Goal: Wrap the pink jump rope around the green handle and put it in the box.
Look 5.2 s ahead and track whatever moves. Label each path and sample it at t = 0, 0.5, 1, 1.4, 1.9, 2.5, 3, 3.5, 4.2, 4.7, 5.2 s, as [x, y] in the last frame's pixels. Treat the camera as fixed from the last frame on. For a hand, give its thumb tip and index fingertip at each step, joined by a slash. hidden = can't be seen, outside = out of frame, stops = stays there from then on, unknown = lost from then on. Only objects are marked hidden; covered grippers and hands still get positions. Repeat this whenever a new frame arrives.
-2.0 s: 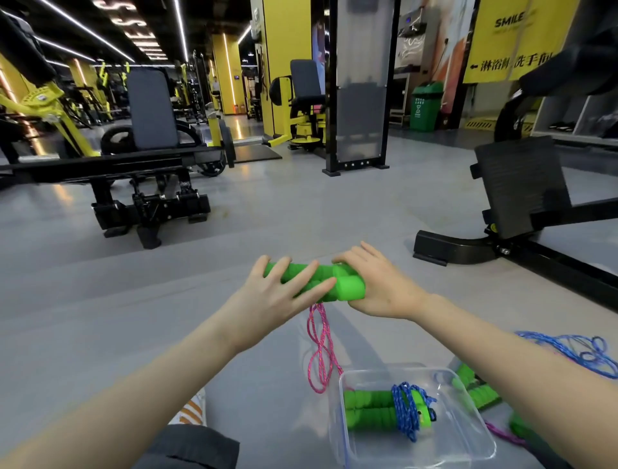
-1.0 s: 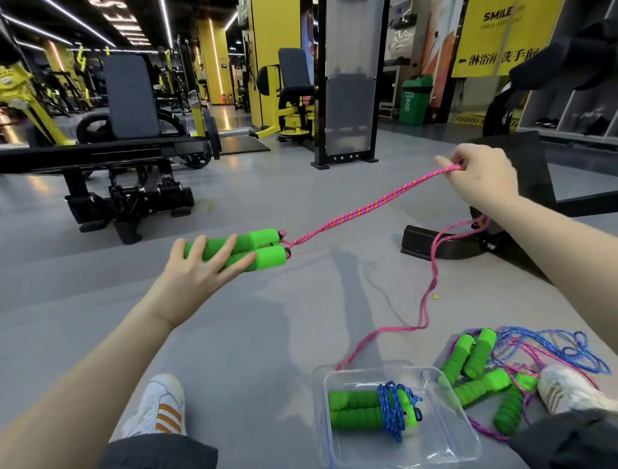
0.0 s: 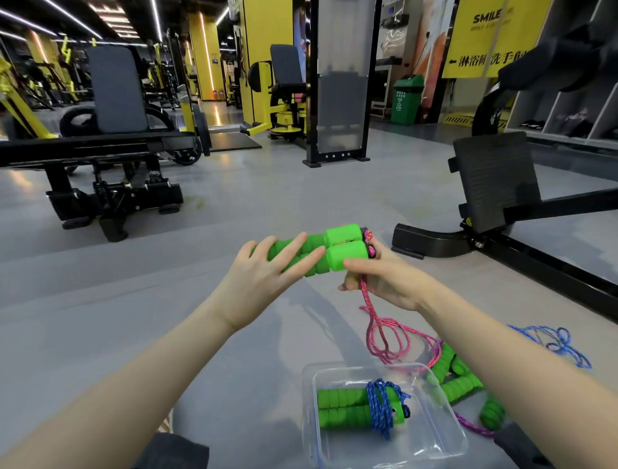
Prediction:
pink jump rope with green handles: [323, 251] [345, 267] [351, 272] [353, 279] [353, 254] [350, 302] [409, 316] [334, 262] [432, 342] [339, 252] [337, 262]
left hand: [279, 257]/[317, 245] [316, 302]/[332, 273] [327, 301]/[340, 276] [318, 304]/[340, 284] [315, 280]/[340, 262] [312, 313]/[338, 304] [356, 333]/[385, 322] [296, 283]/[323, 269] [382, 353]/[409, 343] [302, 278]/[329, 261] [302, 282]/[328, 268]
right hand: [342, 268]/[334, 239] [361, 259]/[366, 258] [375, 241]/[366, 263] [373, 249]/[364, 271] [389, 276]/[368, 288] [379, 270]/[367, 269] [376, 254]/[370, 252] [374, 291]/[378, 300] [384, 270]/[413, 293] [379, 280]/[377, 294] [378, 265]/[394, 276]

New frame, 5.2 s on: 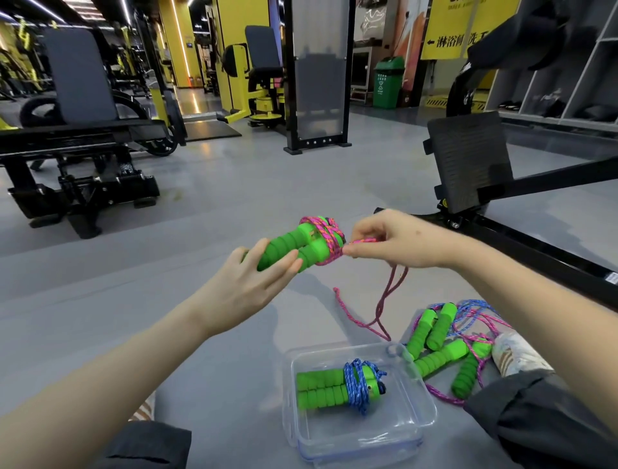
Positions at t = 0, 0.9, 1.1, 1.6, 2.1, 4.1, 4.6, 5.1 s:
pink jump rope with green handles: [301, 247] [374, 252] [344, 222] [341, 245] [432, 296] [427, 299] [405, 272] [385, 249]
left hand: [267, 268]/[294, 253] [330, 276]/[357, 261] [308, 249]/[332, 228] [306, 261]/[332, 251] [387, 306]/[414, 297] [384, 313]/[416, 306] unknown
right hand: [340, 247]/[357, 258] [376, 270]/[386, 281] [373, 261]/[374, 284] [381, 262]/[396, 276] [402, 229]/[431, 253] [394, 241]/[416, 256] unknown

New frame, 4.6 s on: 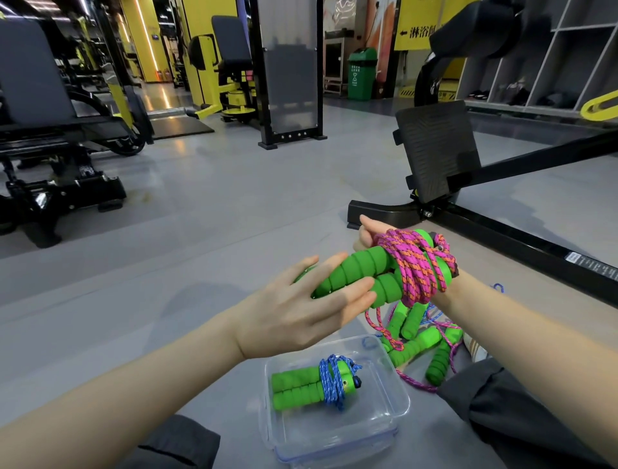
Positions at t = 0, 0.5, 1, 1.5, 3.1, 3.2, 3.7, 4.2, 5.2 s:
pink jump rope with green handles: [365, 267] [346, 244] [291, 238] [290, 228] [390, 246] [376, 229] [320, 257] [359, 281] [322, 418]

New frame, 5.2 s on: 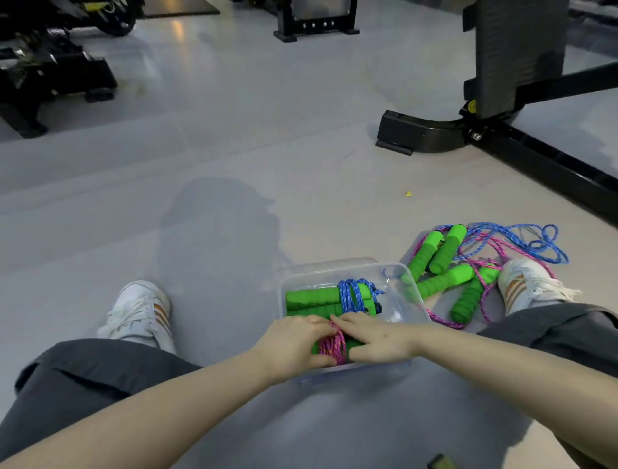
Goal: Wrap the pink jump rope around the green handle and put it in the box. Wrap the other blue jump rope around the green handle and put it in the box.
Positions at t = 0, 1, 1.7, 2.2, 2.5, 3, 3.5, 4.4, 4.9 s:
pink jump rope with green handles: [340, 348] [338, 329] stops
blue jump rope with green handles: [437, 251] [437, 251] [456, 238] [461, 176] [430, 69] outside outside outside [304, 71]
left hand: [342, 355]/[344, 322] [391, 281]/[379, 270] [425, 253]/[418, 248] [428, 172]/[429, 191] [398, 63]/[410, 78] outside outside outside [283, 99]/[295, 39]
right hand: [342, 356]/[327, 316] [401, 278]/[400, 287] [437, 256]/[435, 244] [467, 162]/[468, 163] [432, 80]/[434, 61] outside outside/[325, 10] [388, 146]/[391, 157] [368, 130]/[373, 148]

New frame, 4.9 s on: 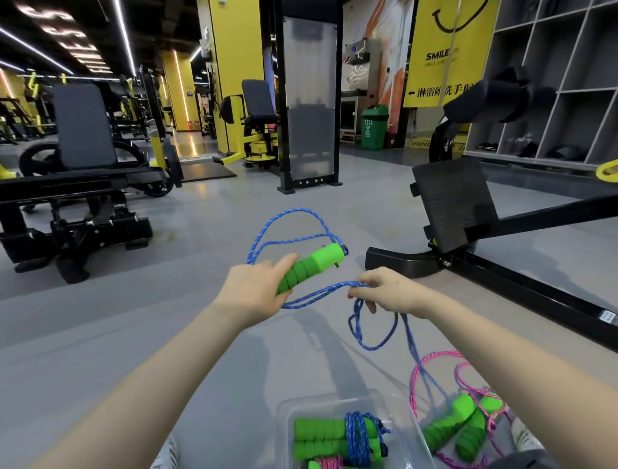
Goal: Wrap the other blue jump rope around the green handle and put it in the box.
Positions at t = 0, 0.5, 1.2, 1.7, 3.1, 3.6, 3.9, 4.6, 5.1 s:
blue jump rope with green handles: [304, 270] [320, 269] [307, 257] [236, 254] [227, 293] [329, 302] [333, 304] [343, 315] [337, 300]
left hand: [291, 276]/[297, 242] [339, 262]/[340, 263] [330, 277]/[334, 272] [249, 261]/[242, 268] [233, 306]/[223, 305] [294, 309]/[320, 271] [332, 325]/[321, 274] [327, 338]/[347, 313] [313, 316]/[333, 298]
right hand: [348, 290]/[353, 301] [338, 271]/[339, 283] [342, 271]/[339, 289] [397, 297]/[386, 298] [493, 279]/[490, 290] [334, 342]/[321, 264] [348, 330]/[351, 299] [368, 340]/[354, 307] [363, 327]/[349, 271]

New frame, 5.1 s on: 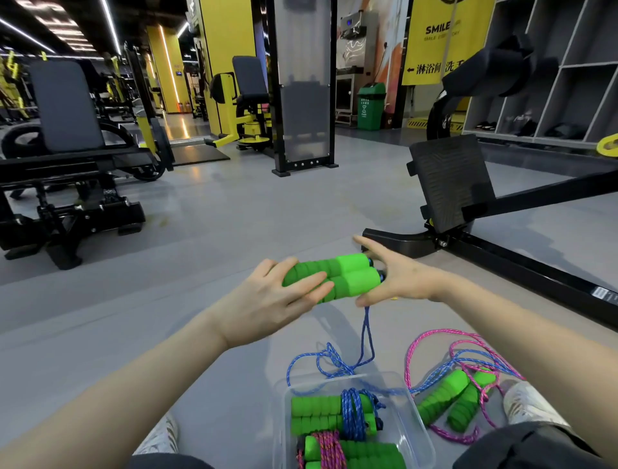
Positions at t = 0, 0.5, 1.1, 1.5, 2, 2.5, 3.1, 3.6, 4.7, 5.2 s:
blue jump rope with green handles: [330, 278] [329, 257] [323, 287] [377, 310] [334, 264] [313, 274] [382, 302] [318, 266] [352, 270] [301, 266]
left hand: [307, 295]/[326, 277] [301, 279]/[325, 261] [297, 297]/[323, 290] [344, 321]/[369, 312] [307, 282]/[333, 269] [288, 287]/[311, 279] [351, 317]/[374, 308] [289, 280]/[315, 271] [325, 289]/[349, 277] [270, 282]/[299, 268]
right hand: [358, 306]/[343, 249] [341, 276]/[344, 291] [347, 256]/[375, 275] [358, 243]/[378, 264] [358, 274]/[358, 283] [355, 271]/[383, 287] [364, 262]/[377, 279] [349, 286]/[353, 308] [367, 287]/[376, 296] [360, 286]/[386, 303]

